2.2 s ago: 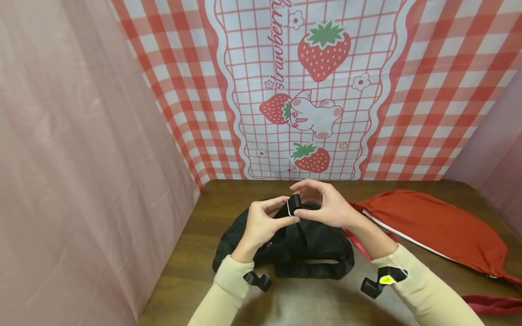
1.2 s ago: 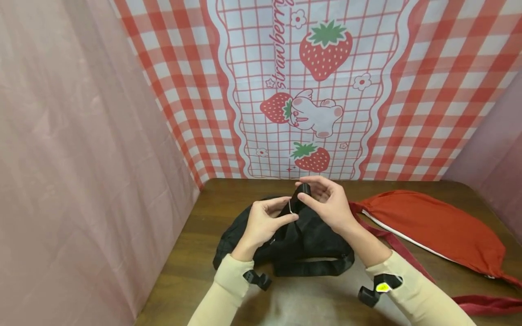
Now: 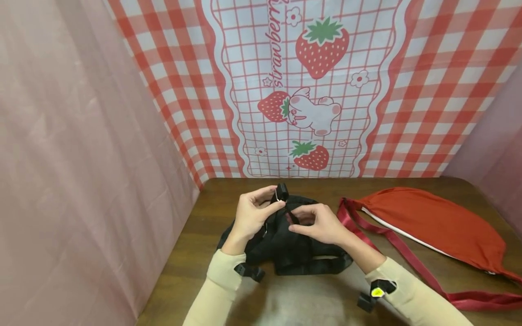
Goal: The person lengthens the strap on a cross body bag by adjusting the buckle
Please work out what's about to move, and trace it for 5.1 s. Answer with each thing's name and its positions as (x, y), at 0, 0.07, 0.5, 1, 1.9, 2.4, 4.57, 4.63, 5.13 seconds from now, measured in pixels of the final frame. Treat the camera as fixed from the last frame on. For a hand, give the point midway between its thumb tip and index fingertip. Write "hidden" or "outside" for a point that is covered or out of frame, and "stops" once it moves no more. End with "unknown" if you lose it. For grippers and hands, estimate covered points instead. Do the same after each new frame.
black crossbody bag: (281, 235) (281, 235) (281, 232) (279, 231) (285, 230) (283, 228) (288, 227) (304, 233) (304, 233)
red crossbody bag: (434, 226) (434, 226) (434, 226) (434, 226) (434, 226) (434, 226) (429, 225) (422, 229) (410, 243)
left hand: (286, 195) (285, 193) (284, 192) (271, 191) (254, 223) unknown
right hand: (293, 221) (294, 223) (294, 216) (312, 221) (350, 182) (375, 212) (387, 181) (377, 187) (369, 230)

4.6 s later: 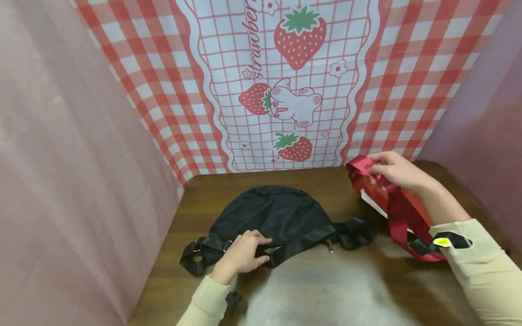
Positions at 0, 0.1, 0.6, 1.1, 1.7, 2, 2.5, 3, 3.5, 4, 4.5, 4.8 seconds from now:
black crossbody bag: (271, 219) (287, 224) stops
red crossbody bag: (404, 206) (396, 210) (377, 223) (342, 204) (339, 202) (342, 201) (339, 205) (368, 212) (340, 215) (309, 197) (324, 206) (318, 214)
left hand: (278, 245) (287, 233) (303, 188) (257, 192) (255, 197) (252, 194) (267, 195) (301, 196) (302, 205) (249, 189) (282, 201) (339, 199)
right hand: (367, 169) (359, 176) (352, 217) (417, 223) (404, 194) (411, 199) (402, 200) (305, 206) (331, 200) (385, 205) (374, 195) (341, 201)

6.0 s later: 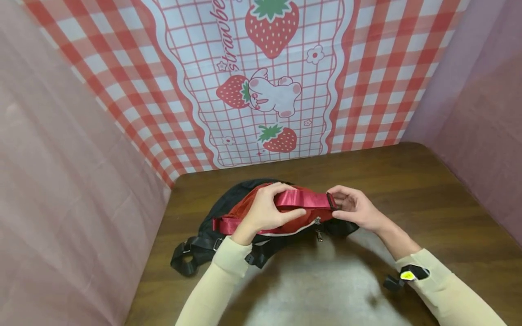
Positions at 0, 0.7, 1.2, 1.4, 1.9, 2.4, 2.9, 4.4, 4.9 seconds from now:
red crossbody bag: (281, 213) (288, 212) (287, 213) (287, 214) (286, 212) (287, 211) (290, 212) (295, 215) (299, 216)
left hand: (306, 202) (325, 195) (324, 194) (327, 192) (328, 189) (327, 187) (325, 183) (314, 177) (319, 183)
right hand: (330, 206) (332, 197) (331, 194) (332, 192) (335, 184) (335, 177) (337, 167) (324, 193) (323, 189)

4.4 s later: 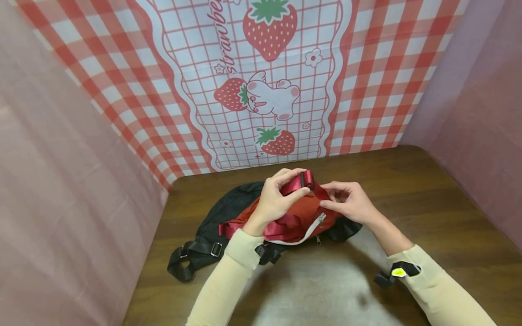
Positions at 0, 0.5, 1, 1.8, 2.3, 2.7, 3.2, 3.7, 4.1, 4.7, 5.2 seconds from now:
left hand: (312, 180) (318, 187) (316, 190) (314, 189) (319, 191) (319, 189) (317, 187) (312, 182) (315, 183) (312, 185) (312, 186)
right hand: (323, 196) (321, 192) (321, 192) (321, 188) (320, 191) (323, 185) (321, 181) (321, 194) (319, 193) (317, 188) (313, 186)

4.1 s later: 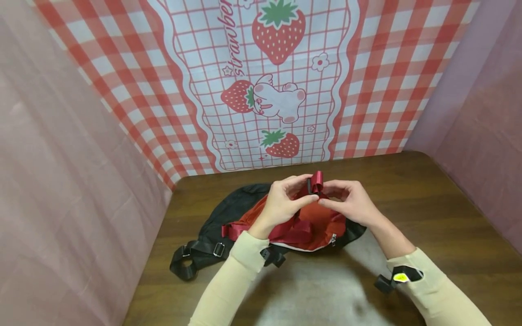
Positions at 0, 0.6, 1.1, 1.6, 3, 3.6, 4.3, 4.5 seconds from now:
left hand: (320, 186) (317, 187) (317, 189) (317, 187) (309, 181) (308, 181) (313, 185) (313, 186)
right hand: (323, 196) (322, 191) (318, 189) (316, 185) (317, 197) (317, 202) (314, 188) (313, 187)

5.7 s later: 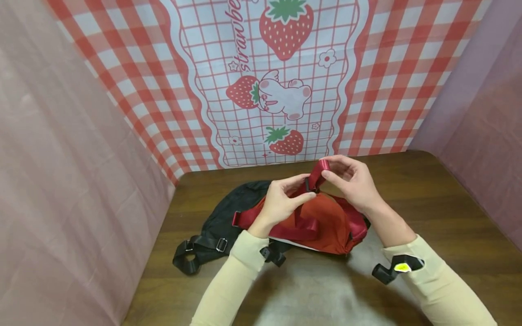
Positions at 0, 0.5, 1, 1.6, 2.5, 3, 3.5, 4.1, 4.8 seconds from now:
left hand: (317, 184) (314, 181) (316, 180) (316, 181) (316, 186) (317, 186) (310, 181) stops
right hand: (325, 167) (321, 188) (318, 190) (315, 195) (316, 186) (321, 173) (317, 179) (313, 197) (315, 193)

